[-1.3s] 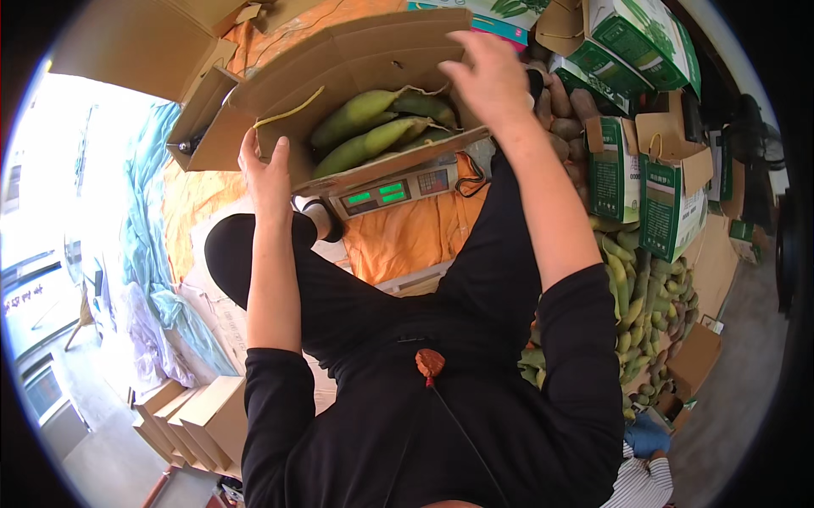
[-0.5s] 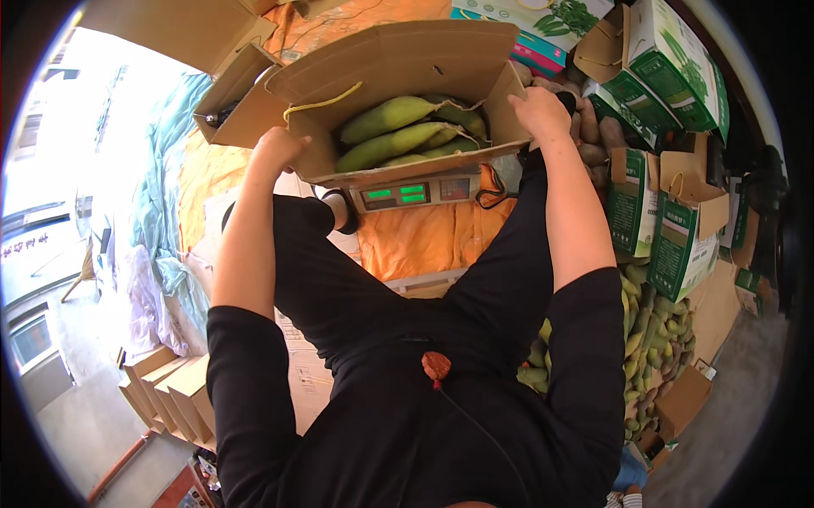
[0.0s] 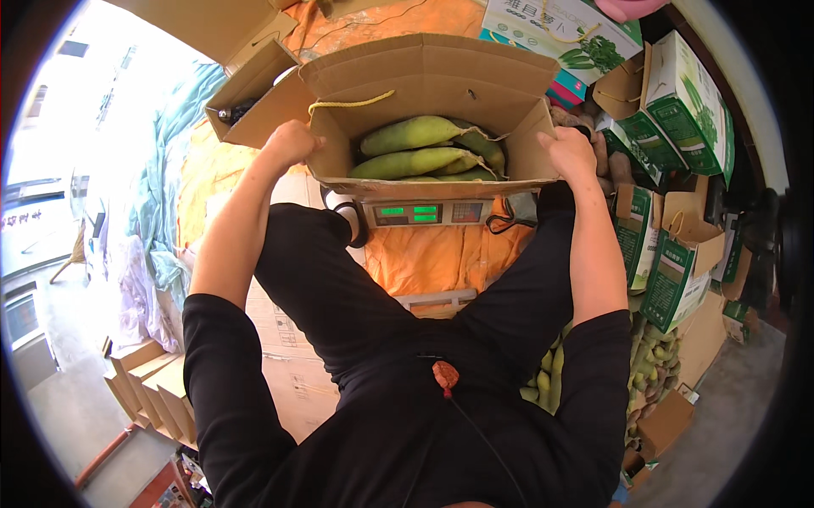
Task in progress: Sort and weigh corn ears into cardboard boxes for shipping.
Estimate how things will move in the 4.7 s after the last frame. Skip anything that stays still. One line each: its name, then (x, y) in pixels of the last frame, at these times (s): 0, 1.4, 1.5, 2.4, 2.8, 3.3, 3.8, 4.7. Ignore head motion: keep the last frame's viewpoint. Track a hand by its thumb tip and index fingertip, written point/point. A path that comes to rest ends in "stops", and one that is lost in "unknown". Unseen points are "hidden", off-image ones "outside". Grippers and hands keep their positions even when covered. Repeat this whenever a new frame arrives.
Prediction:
cardboard box with yellow handle: (430, 124) (281, 331) (275, 326) (306, 352) stops
green and white cardboard box with yellow handle: (680, 264) (680, 264) (680, 264) (680, 264) (685, 270) (677, 267) (669, 268) (572, 113)
left hand: (324, 140)/(311, 152) (253, 373)/(254, 372) (246, 355)/(247, 353) (187, 230)/(187, 222) (399, 152)/(405, 141) (398, 169)/(401, 161) (402, 170)/(407, 161) (415, 113)/(414, 91)
right hand: (541, 136)/(549, 141) (307, 286)/(307, 280) (296, 287)/(300, 275) (641, 174)/(645, 171) (678, 237)/(680, 233) (656, 275)/(656, 275) (726, 256)/(726, 253) (475, 99)/(478, 100)

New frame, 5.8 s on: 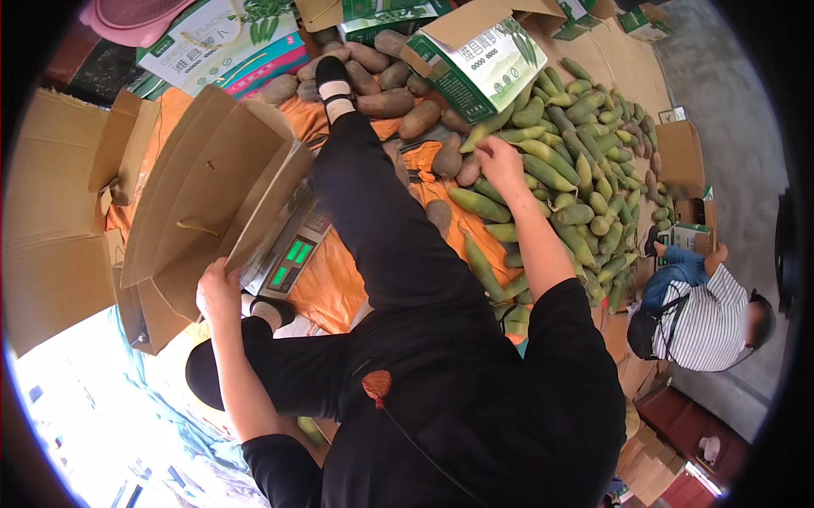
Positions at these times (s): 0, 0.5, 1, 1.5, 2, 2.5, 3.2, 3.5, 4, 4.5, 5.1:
green and white cardboard box with yellow handle: (223, 203) (219, 223) (215, 222) (214, 225) (213, 222) (217, 221) (221, 215) (219, 215) (213, 219) (209, 227) (214, 215)
green radish with pale tip: hidden hidden (565, 202) (495, 88) (242, 195) (274, 186) stops
plump green radish: hidden hidden hidden hidden hidden (453, 208) (474, 205) (473, 209) (479, 177) (306, 83) (236, 243)
left hand: (235, 274)/(226, 262) (234, 286)/(224, 277) (236, 287)/(231, 278) (242, 282)/(240, 270) (249, 277)/(244, 268) (242, 285)/(237, 274) stops
right hand: (478, 151)/(479, 147) (540, 204)/(538, 181) (569, 205)/(572, 198) (540, 92)/(541, 65) (231, 197)/(232, 166) (316, 123)/(314, 111) (472, 210)/(474, 189) (469, 215)/(470, 197) (473, 188)/(477, 166) (316, 101)/(298, 45) (224, 249)/(219, 244)

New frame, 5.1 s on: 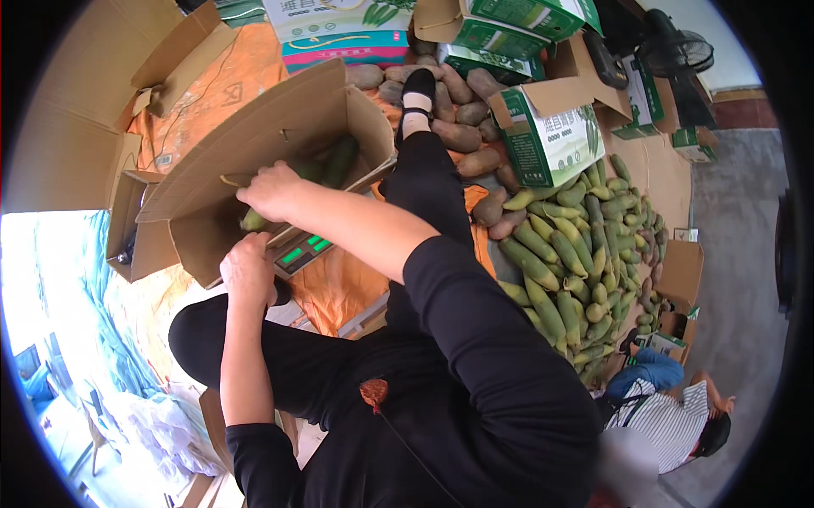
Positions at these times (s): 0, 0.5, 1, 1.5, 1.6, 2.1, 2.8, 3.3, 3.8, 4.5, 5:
green radish with long root: hidden (487, 302) (478, 319) (479, 298) (480, 294) (511, 180) (273, 194) (326, 194) stops
long curved green radish: hidden hidden hidden hidden hidden hidden (554, 193) (554, 193) (529, 200) (519, 203) (506, 211)
right hand: (258, 209)/(252, 202) (479, 149)/(479, 134) (473, 303)/(482, 298) (463, 308)/(476, 296) (470, 303)/(483, 291) (516, 191)/(529, 165) (290, 197)/(280, 178) (491, 159)/(491, 154) (509, 203)/(520, 206) (506, 214)/(501, 213) (491, 258)/(489, 238)

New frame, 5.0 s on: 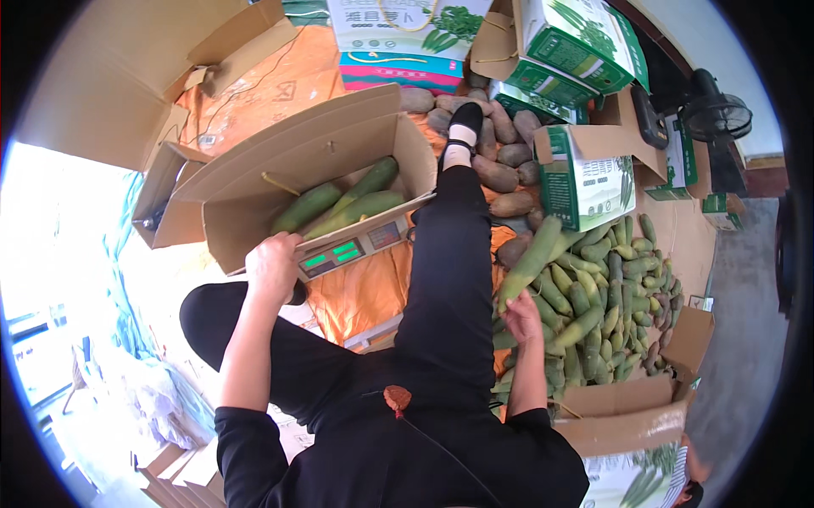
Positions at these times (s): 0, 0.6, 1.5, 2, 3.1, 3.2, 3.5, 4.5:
long curved green radish: (530, 259) (360, 141) (318, 218) stops
dark green radish: hidden hidden hidden (507, 294) (539, 160) (444, 140) (280, 187) (326, 186)
right hand: (508, 301)/(510, 282) (413, 182)/(402, 154) (461, 153)/(454, 130) (516, 289)/(517, 280) (519, 201)/(542, 156) (433, 192)/(446, 126) (286, 217)/(272, 174) (532, 304)/(537, 291)

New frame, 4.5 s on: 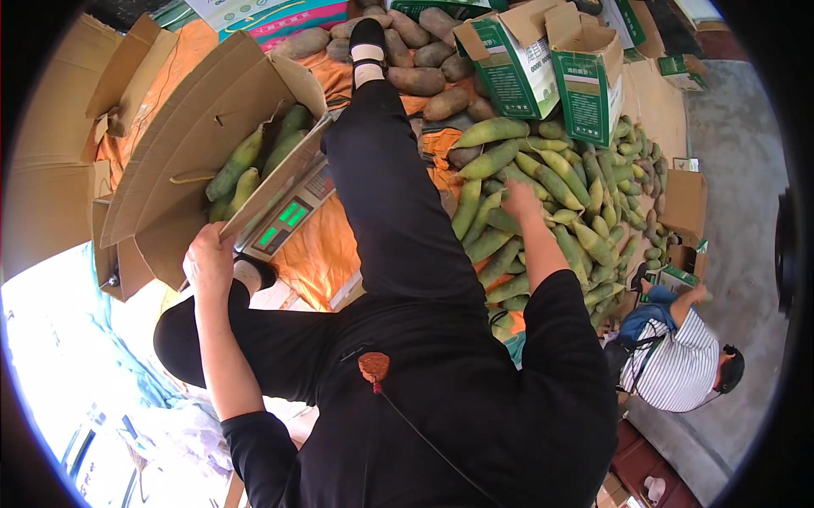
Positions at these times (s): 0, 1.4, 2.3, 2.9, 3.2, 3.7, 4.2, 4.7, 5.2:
stout green radish: (511, 206) (305, 80) (213, 202) stops
thick tapered green radish: hidden hidden hidden (475, 162) (478, 157) (503, 102) (297, 74) (280, 143) (280, 143)
right hand: (507, 200)/(508, 185) (298, 126)/(238, 61) (453, 95)/(452, 81) (483, 173)/(477, 166) (482, 170)/(478, 161) (496, 112)/(504, 83) (261, 126)/(212, 84) (339, 76)/(330, 47) (479, 186)/(481, 183)

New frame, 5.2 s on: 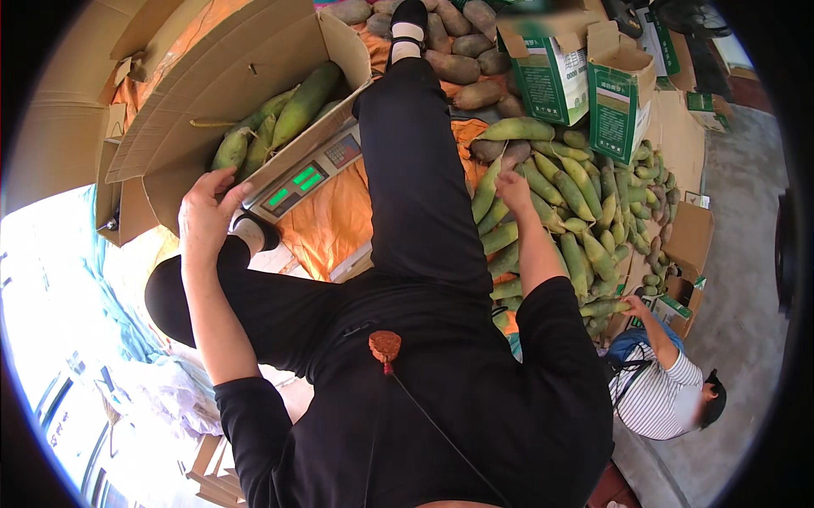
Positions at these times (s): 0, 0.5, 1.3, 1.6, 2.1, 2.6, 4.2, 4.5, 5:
green and white cardboard box with yellow handle: (248, 114) (247, 115) (228, 120) (241, 110) (235, 110) (233, 116) (242, 119) (240, 118) (258, 99)
light green tapered radish: hidden hidden (510, 220) (519, 192) outside (282, 85) stops
left hand: (247, 186)/(231, 171) (233, 171)/(221, 163) (217, 169)/(209, 167) (223, 160)/(217, 155) (220, 168)/(214, 161) (230, 175)/(224, 173) (159, 210)/(159, 208) (138, 226)/(137, 222) (139, 228)/(138, 222)
right hand: (495, 180)/(496, 177) (490, 239)/(490, 251) (499, 215)/(494, 227) (507, 200)/(507, 199) (386, 43)/outside (324, 49)/(318, 12) (364, 39)/(382, 34) (351, 36)/(373, 30) (354, 30)/(380, 34)

